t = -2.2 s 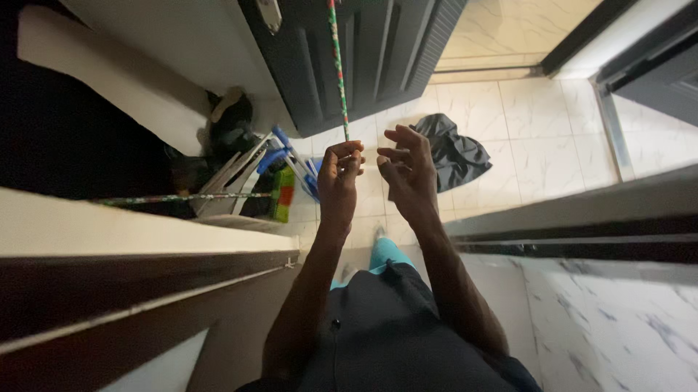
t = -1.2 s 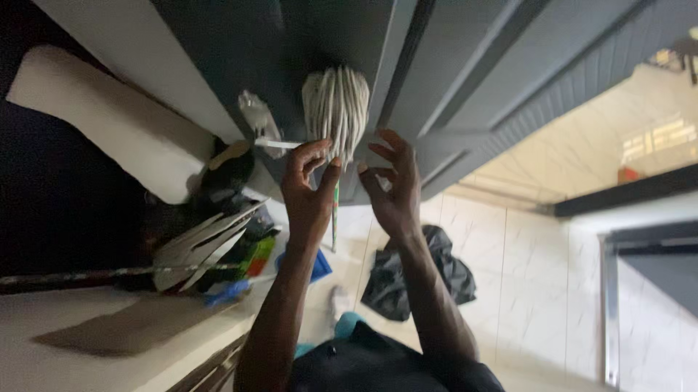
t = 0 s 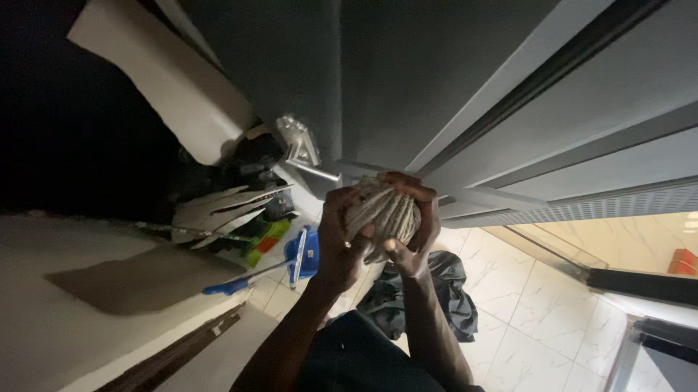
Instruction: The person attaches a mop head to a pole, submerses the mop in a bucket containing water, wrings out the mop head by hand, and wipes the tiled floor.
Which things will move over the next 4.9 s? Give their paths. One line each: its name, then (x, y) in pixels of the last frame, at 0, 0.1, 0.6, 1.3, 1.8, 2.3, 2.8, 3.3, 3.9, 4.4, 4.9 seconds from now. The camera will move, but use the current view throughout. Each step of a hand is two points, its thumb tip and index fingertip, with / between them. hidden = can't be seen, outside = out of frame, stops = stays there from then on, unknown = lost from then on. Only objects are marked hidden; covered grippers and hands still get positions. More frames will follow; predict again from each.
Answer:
string mop with green floral pole: (382, 216) (379, 226) (329, 297) outside outside outside outside outside outside outside outside
left hand: (369, 233)/(356, 193) (371, 250)/(351, 195) (321, 338)/(287, 255) outside outside outside outside outside outside unknown
right hand: (386, 242)/(400, 187) (389, 254)/(399, 190) (320, 320)/(337, 258) outside outside unknown

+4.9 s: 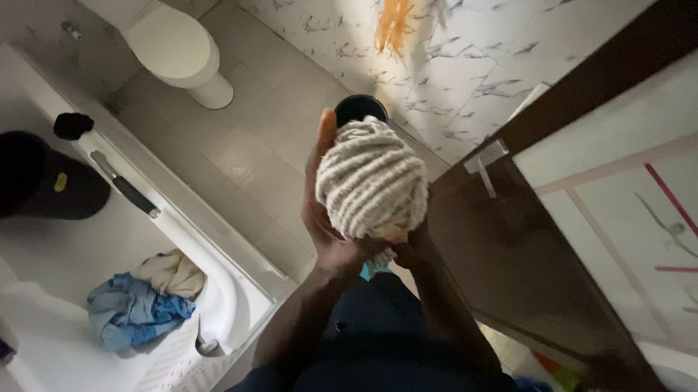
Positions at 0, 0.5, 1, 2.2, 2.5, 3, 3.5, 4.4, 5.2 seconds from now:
string mop with green floral pole: (371, 183) (327, 61) (322, 7) (361, 93) (368, 113) (372, 115) (399, 150) (390, 41) outside
left hand: (397, 233)/(325, 120) (326, 41)/outside outside (342, 9)/(359, 21) (349, 32)/(365, 44) (348, 70)/(361, 93) (354, 81)/(366, 94) (352, 13)/outside outside
right hand: (372, 214)/(391, 173) (340, 111)/(359, 90) (325, 44)/(339, 30) (346, 22)/(365, 31) (352, 54)/(368, 64) (356, 88)/(364, 98) (359, 100)/(365, 108) (349, 72)/(357, 70) outside

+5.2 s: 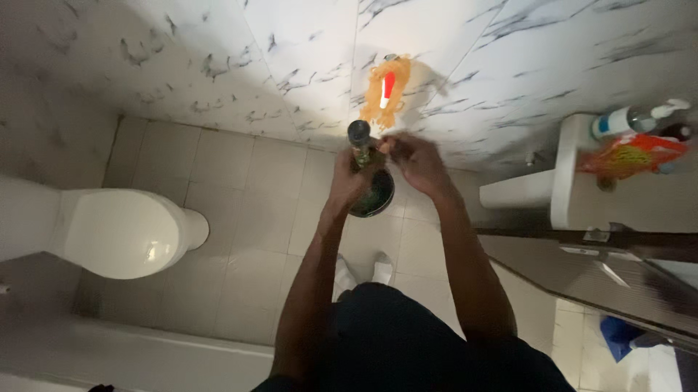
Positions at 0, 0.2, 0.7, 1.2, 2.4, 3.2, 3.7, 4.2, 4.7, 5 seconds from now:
string mop with green floral pole: (362, 158) (367, 150) (389, 167) (408, 148) (402, 193) (461, 305) (541, 371) outside (593, 387) outside
black plastic bucket: (366, 189) (366, 189) (366, 189) (366, 189) (379, 200) (416, 288) (513, 362) stops
left hand: (384, 151)/(382, 150) (387, 156)/(383, 162) (405, 157)/(401, 172) (407, 154)/(408, 148) (417, 186)/(406, 181) (478, 294)/(471, 282) (545, 356)/(538, 338) outside (569, 361)/(563, 357) (578, 387)/(579, 376)
right hand: (389, 149)/(387, 145) (404, 150)/(380, 114) (390, 117)/(394, 144) (430, 106)/(417, 131) (422, 183)/(426, 198) (513, 327)/(509, 349) outside outside outside outside

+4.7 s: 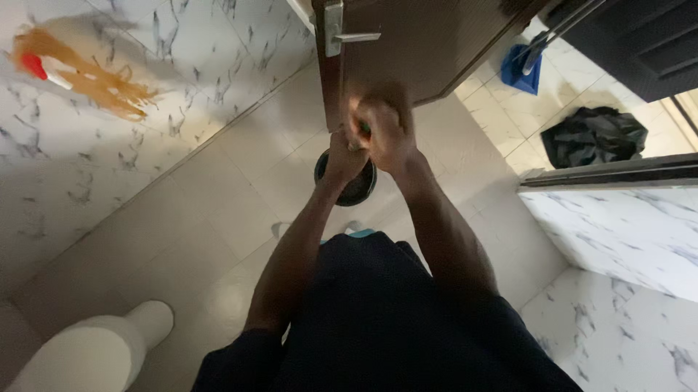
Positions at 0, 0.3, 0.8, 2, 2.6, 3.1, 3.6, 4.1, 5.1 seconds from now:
string mop with green floral pole: (356, 142) (365, 136) (363, 136) (341, 116) (374, 133) (363, 156) (373, 138) (398, 109) (394, 131)
left hand: (373, 138)/(368, 140) (381, 150)/(377, 142) (380, 141)/(371, 109) (359, 117)/(356, 127) (373, 129)/(372, 136) (375, 145)/(365, 142) (371, 160)/(361, 157) (350, 165)/(358, 161) (349, 187)/(354, 185)
right hand: (349, 105)/(355, 126) (379, 61)/(370, 89) (373, 54)/(372, 60) (310, 61)/(319, 38) (352, 103)/(371, 112) (391, 148)/(392, 135) (377, 179)/(373, 173) (372, 167)/(374, 159) (362, 171)/(364, 167)

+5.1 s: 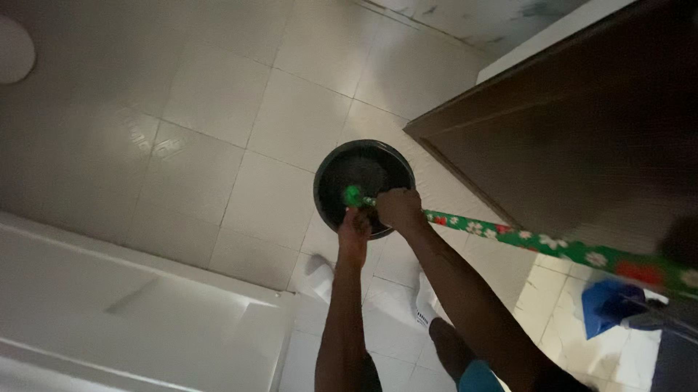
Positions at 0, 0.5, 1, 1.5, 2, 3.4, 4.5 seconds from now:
string mop with green floral pole: (480, 228) (425, 238) (408, 274) (416, 263) (402, 262) (399, 256) (395, 253)
left hand: (351, 208)/(359, 214) (358, 210)/(365, 206) (365, 198)/(374, 203) (371, 211)/(386, 209) (357, 192)/(365, 190) (379, 203)/(384, 204) (375, 192)/(380, 193)
right hand: (387, 214)/(394, 213) (389, 231)/(383, 222) (397, 217)/(396, 217) (368, 175)/(363, 182) (375, 191)/(387, 192) (359, 161)/(353, 181) (368, 157)/(353, 171)

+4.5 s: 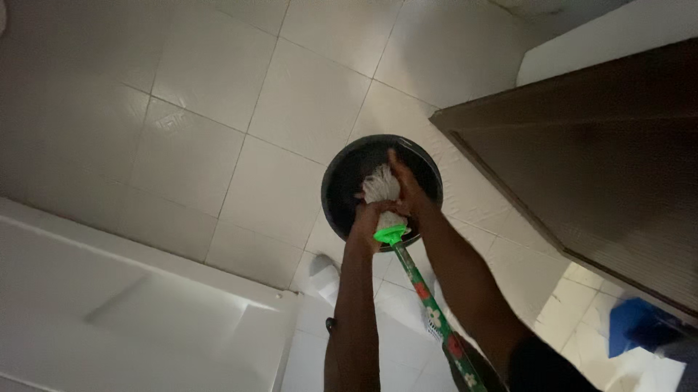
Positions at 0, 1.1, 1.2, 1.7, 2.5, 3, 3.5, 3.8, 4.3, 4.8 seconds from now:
string mop with green floral pole: (414, 278) (416, 282) (415, 282) (415, 281) (398, 260) (413, 269) outside (694, 321) hidden hidden
left hand: (394, 201)/(399, 201) (395, 203)/(394, 202) (393, 204)/(392, 202) (392, 206)/(388, 200) (386, 208)/(385, 201) (361, 203)/(357, 197) (288, 306)/(333, 326) outside/(234, 302) unknown
right hand: (388, 158)/(369, 175) (364, 182)/(375, 185) (365, 185)/(377, 189) (364, 183)/(374, 184) (371, 258)/(387, 222) (350, 272)/(376, 209) (346, 269)/(369, 224) (313, 243)/(354, 205) (32, 93)/(97, 29) outside

